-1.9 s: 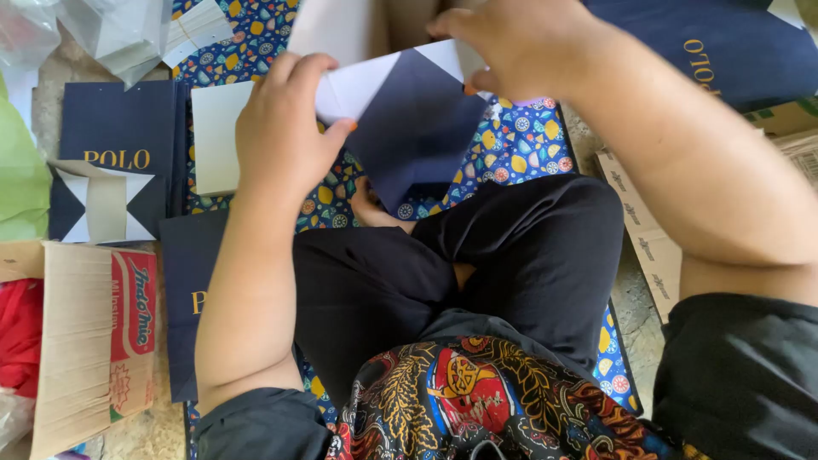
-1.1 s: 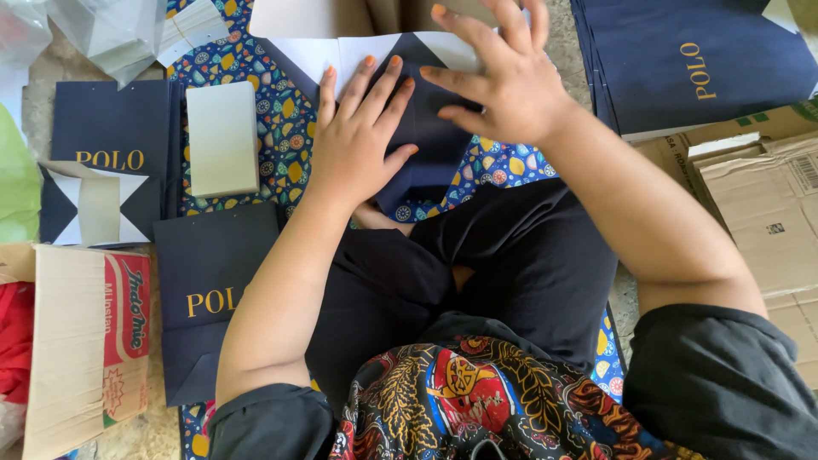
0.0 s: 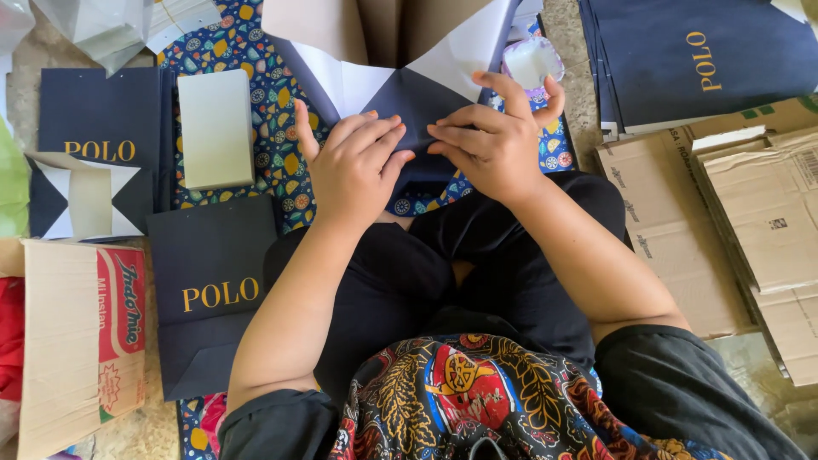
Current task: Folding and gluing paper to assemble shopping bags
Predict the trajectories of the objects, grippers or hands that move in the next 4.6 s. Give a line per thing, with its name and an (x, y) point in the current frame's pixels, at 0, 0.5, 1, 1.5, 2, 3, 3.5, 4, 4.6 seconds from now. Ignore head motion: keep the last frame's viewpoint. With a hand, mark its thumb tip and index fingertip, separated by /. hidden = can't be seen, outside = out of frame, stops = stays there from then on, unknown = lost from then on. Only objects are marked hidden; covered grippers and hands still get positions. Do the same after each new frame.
navy POLO paper bag: (403, 87) (403, 88) (404, 94) (406, 91) (401, 67) (392, 67) (386, 69) (389, 72) (365, 47)
left hand: (408, 143)/(404, 131) (394, 149)/(382, 148) (396, 154)/(382, 156) (391, 152)/(382, 167) (438, 148)/(424, 160) outside outside unknown
right hand: (426, 132)/(431, 130) (441, 128)/(444, 136) (420, 141)/(418, 148) (455, 126)/(460, 129) (498, 63)/(507, 18) outside outside (474, 11)/(478, 10) (411, 137)/(416, 107)

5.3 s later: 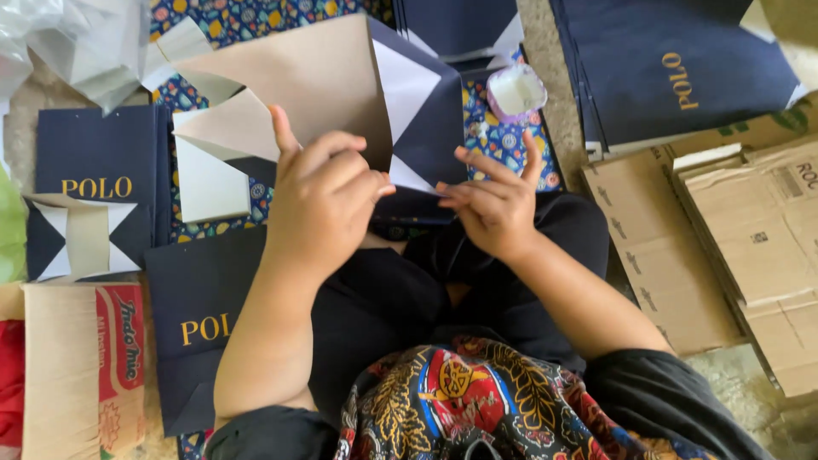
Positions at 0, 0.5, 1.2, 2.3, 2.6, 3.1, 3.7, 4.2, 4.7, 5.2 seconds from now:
navy POLO paper bag: (358, 121) (353, 122) (427, 81) (384, 112) (372, 118) (333, 98) (389, 101) (385, 104) (417, 110) (404, 117)
left hand: (399, 185)/(388, 193) (390, 221)/(299, 204) (428, 171)/(393, 122) (383, 212)/(322, 201) (424, 215)/(323, 187) (343, 171)/(339, 175) (285, 128)/(260, 96) (337, 205)/(366, 180) (437, 188)/(394, 140) (412, 195)/(363, 171)
right hand: (451, 194)/(442, 206) (486, 169)/(469, 151) (406, 183)/(413, 174) (446, 151)/(446, 145) (424, 174)/(424, 167) (464, 97)/(433, 94) (498, 82)/(499, 78) (453, 108)/(441, 108) (457, 172)/(419, 150) (490, 200)/(471, 196)

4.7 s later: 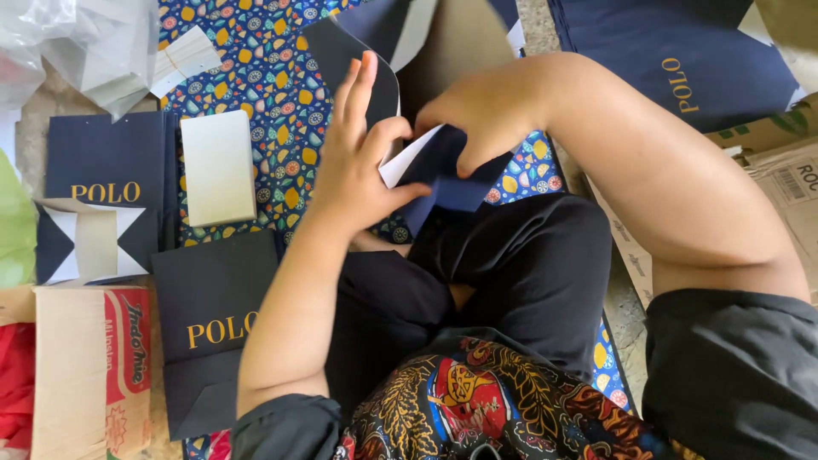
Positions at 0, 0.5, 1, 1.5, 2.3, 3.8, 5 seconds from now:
navy POLO paper bag: (428, 109) (415, 115) (404, 118) (410, 119) (413, 117) (405, 121) (414, 118)
left hand: (446, 186)/(405, 138) (422, 192)/(374, 169) (392, 179)/(338, 182) (366, 166)/(313, 179) (429, 191)/(409, 133) (419, 192)/(410, 181) (406, 191)/(396, 206)
right hand: (466, 170)/(428, 149) (498, 197)/(480, 194) (485, 186)/(472, 180) (488, 157)/(502, 143) (448, 152)/(447, 138) (440, 192)/(444, 171) (473, 167)/(478, 165)

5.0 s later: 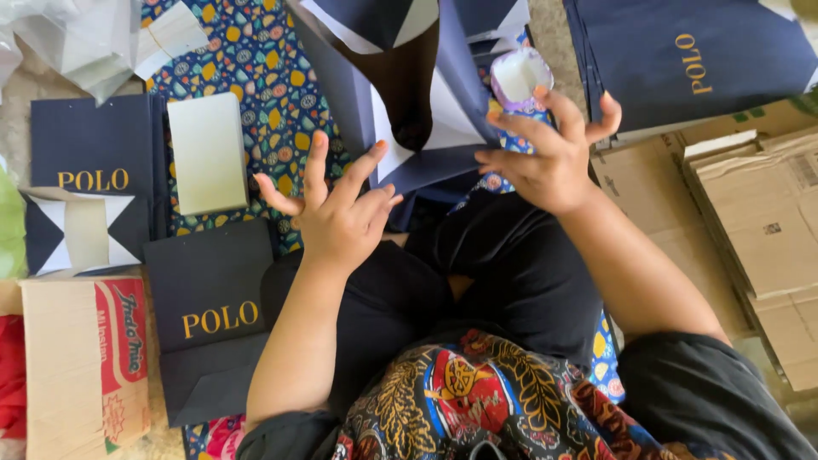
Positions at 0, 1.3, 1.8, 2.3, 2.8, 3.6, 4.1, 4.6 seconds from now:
navy POLO paper bag: (406, 102) (405, 95) (407, 91) (410, 84) (384, 95) (386, 100) (384, 99) (378, 109)
left hand: (398, 183)/(389, 198) outside outside (411, 171)/(429, 79) (412, 205)/(441, 164) (427, 189)/(419, 203) (441, 182)/(427, 193) (428, 176)/(415, 200)
right hand: (471, 154)/(476, 153) (461, 13)/(474, 15) (454, 4)/(471, 11) (481, 38)/(484, 6) (439, 206)/(439, 172) (432, 202)/(433, 191) (448, 205)/(445, 194) (469, 203)/(471, 206)

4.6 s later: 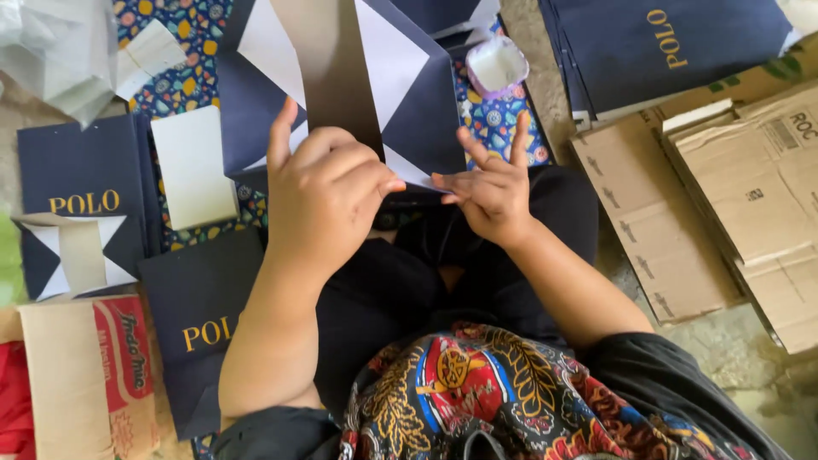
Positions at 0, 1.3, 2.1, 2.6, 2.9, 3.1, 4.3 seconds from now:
navy POLO paper bag: (343, 102) (340, 106) (343, 112) (391, 94) (345, 96) (316, 91) (367, 85)
left hand: (394, 163)/(385, 187) (451, 222)/(382, 188) (433, 191)/(372, 164) (354, 139)/(327, 98) (410, 198)/(290, 192) (407, 185)/(318, 141) (278, 132)/(281, 131)
right hand: (442, 188)/(446, 191) (457, 159)/(448, 147) (462, 128)/(457, 73) (451, 109)/(452, 106) (411, 176)/(418, 138) (410, 181)/(397, 158) (473, 83)/(465, 63)

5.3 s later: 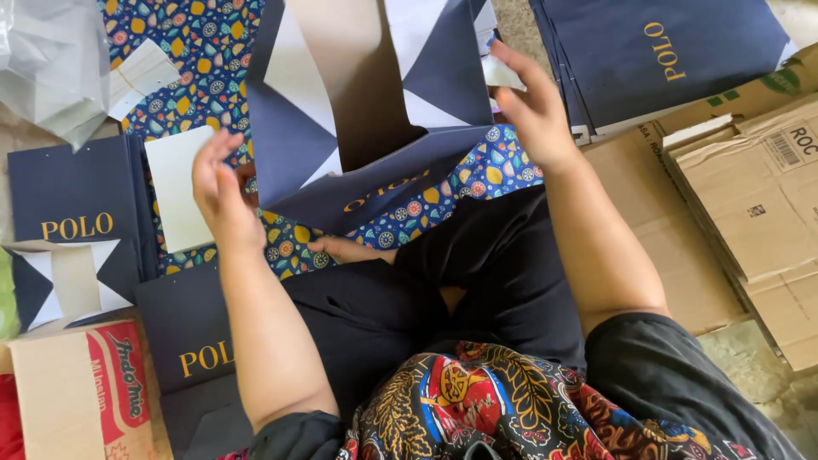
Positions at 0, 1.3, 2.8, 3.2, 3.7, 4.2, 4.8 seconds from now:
navy POLO paper bag: (371, 115) (343, 122) (338, 141) (331, 141) (331, 126) (333, 131) (328, 138)
left hand: (221, 167)/(224, 133) (311, 199)/(272, 155) (411, 225)/(385, 203) (401, 232)/(386, 211) (406, 227)/(393, 206) (396, 222)/(392, 209) (405, 202)/(400, 198)
right hand: (502, 92)/(497, 50) (428, 161)/(423, 150) (421, 172)/(424, 169) (413, 163)/(418, 168) (413, 167)/(414, 152) (410, 164)/(409, 156) (404, 183)/(405, 161)

